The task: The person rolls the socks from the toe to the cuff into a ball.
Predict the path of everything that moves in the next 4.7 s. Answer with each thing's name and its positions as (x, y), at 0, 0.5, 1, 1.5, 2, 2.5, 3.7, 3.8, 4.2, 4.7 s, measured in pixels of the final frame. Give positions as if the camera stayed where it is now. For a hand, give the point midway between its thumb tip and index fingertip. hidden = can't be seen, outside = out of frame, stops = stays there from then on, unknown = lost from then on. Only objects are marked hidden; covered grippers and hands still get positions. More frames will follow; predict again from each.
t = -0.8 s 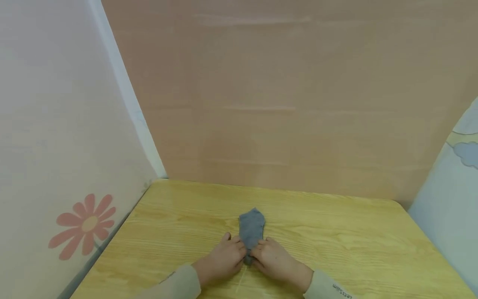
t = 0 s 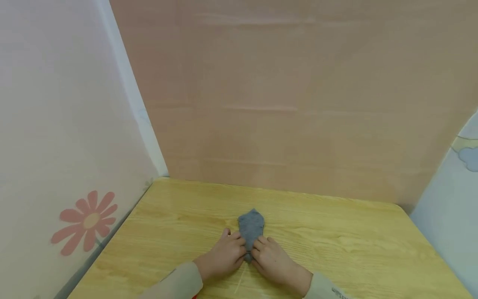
grey-blue ankle sock: (251, 232) (253, 233) (252, 230) (253, 232) (252, 234) (253, 236) (253, 230) (252, 229) (254, 226) (254, 223)
left hand: (248, 261) (249, 260) (247, 255) (246, 256) (247, 256) (249, 254) (251, 249) (251, 245) (251, 238) (252, 229)
right hand: (255, 264) (253, 259) (254, 259) (256, 255) (256, 258) (257, 257) (260, 245) (259, 243) (259, 235) (261, 233)

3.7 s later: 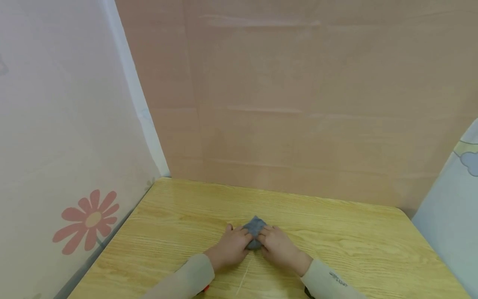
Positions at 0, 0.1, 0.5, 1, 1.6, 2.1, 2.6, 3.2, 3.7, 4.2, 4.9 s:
left hand: (253, 250) (253, 247) (253, 239) (254, 230) (251, 233) (252, 235) (252, 238) (260, 233) stops
right hand: (262, 247) (261, 245) (261, 236) (263, 235) (262, 231) (260, 235) (258, 239) (258, 234) (261, 236) (261, 236) (263, 228)

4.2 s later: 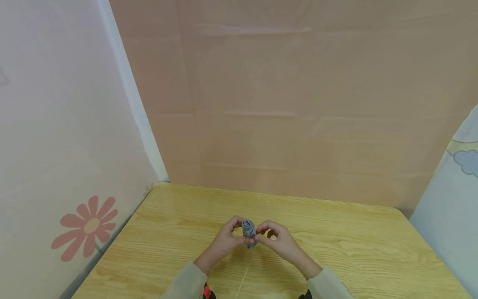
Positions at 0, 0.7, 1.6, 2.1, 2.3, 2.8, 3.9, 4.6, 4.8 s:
grey-blue ankle sock: (249, 233) (252, 236) (254, 242) (255, 251) (254, 248) (253, 248) (254, 256) (248, 234) (248, 235)
grey-blue ankle sock: (249, 233) (252, 236) (254, 242) (255, 251) (254, 248) (253, 248) (254, 256) (248, 234) (248, 235)
left hand: (256, 236) (256, 238) (259, 243) (257, 255) (257, 250) (258, 241) (260, 255) (249, 236) (248, 237)

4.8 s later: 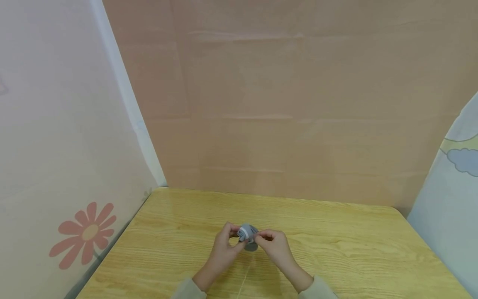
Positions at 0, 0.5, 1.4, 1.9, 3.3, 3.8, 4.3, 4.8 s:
left hand: (248, 239) (243, 236) (245, 233) (255, 251) (247, 235) (251, 238) (248, 239) (253, 247)
right hand: (257, 241) (261, 249) (262, 248) (269, 244) (255, 251) (262, 244) (259, 254) (258, 252)

